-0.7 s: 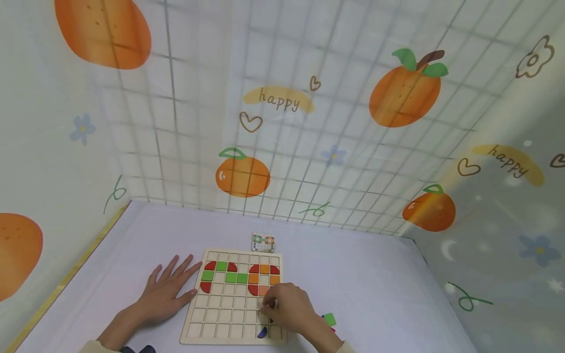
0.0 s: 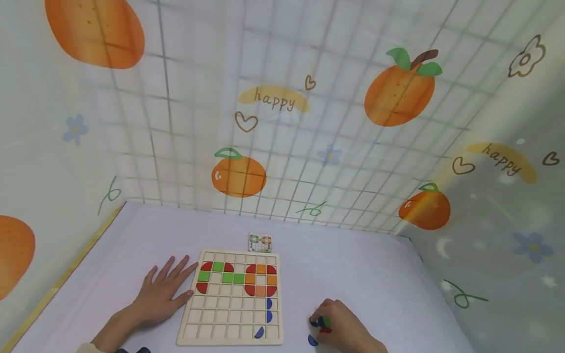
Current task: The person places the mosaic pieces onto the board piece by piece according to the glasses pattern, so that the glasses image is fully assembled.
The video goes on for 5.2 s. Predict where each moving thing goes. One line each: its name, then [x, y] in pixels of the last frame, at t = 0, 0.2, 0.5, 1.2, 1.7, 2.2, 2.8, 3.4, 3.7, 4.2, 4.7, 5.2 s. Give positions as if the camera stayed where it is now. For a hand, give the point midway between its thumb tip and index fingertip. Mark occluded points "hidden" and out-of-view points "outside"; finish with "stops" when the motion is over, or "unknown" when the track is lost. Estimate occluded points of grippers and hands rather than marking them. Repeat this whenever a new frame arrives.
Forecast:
green square tile: [325, 322] [330, 324] [333, 327] [339, 335] [296, 304] [230, 291] [213, 289] stops
right hand: [312, 329] [319, 328] [321, 326] [331, 339] [288, 307] [225, 294] [207, 291] [210, 290] [210, 290] [253, 292] [298, 328] [306, 337]

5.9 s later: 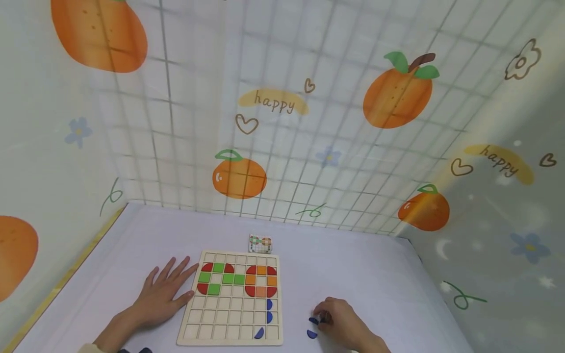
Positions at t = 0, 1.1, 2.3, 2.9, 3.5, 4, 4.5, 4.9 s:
red quarter-circle tile: hidden [340, 348] [228, 290] stops
blue semicircle tile: [312, 334] [312, 334] [312, 334] [312, 334] [312, 334] [310, 332] [300, 321] [250, 296]
right hand: [315, 322] outside [231, 288] [223, 289] [268, 300] [304, 333] [293, 323] [246, 299]

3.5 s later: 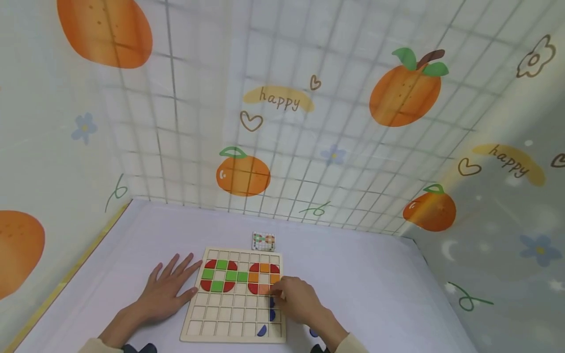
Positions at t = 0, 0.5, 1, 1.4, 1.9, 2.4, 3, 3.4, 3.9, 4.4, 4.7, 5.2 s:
blue semicircle tile: [313, 332] [313, 331] [303, 319] [253, 294] [211, 293] [203, 295] stops
right hand: [271, 298] [306, 332] [295, 322] [249, 296] [205, 294] [196, 296] [198, 299] [201, 300] [212, 296] [271, 312] [293, 332] [311, 319]

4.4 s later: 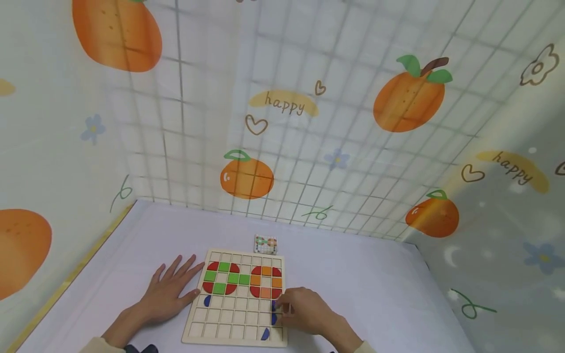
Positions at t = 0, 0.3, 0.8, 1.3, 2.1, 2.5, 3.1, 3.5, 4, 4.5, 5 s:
blue semicircle tile: hidden hidden hidden [322, 322] [224, 302] [209, 309] [205, 316] stops
right hand: [273, 316] [294, 336] [313, 323] [315, 325] [217, 305] [203, 312] [199, 313] [197, 314] [197, 315] [200, 312] [258, 307]

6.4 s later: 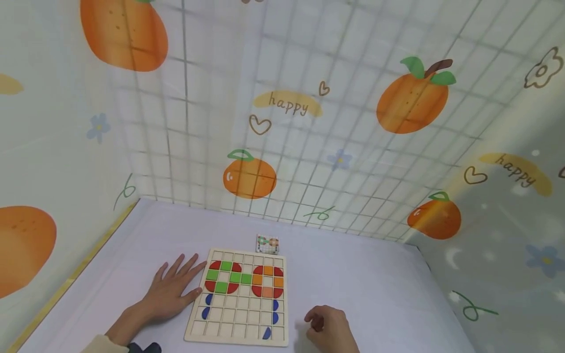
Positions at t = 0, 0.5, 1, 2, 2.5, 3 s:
blue semicircle tile: [312, 323] [216, 328] [213, 331] [211, 329] [210, 329] hidden
right hand: [303, 326] [213, 325] [209, 335] [206, 332] [208, 330] unknown

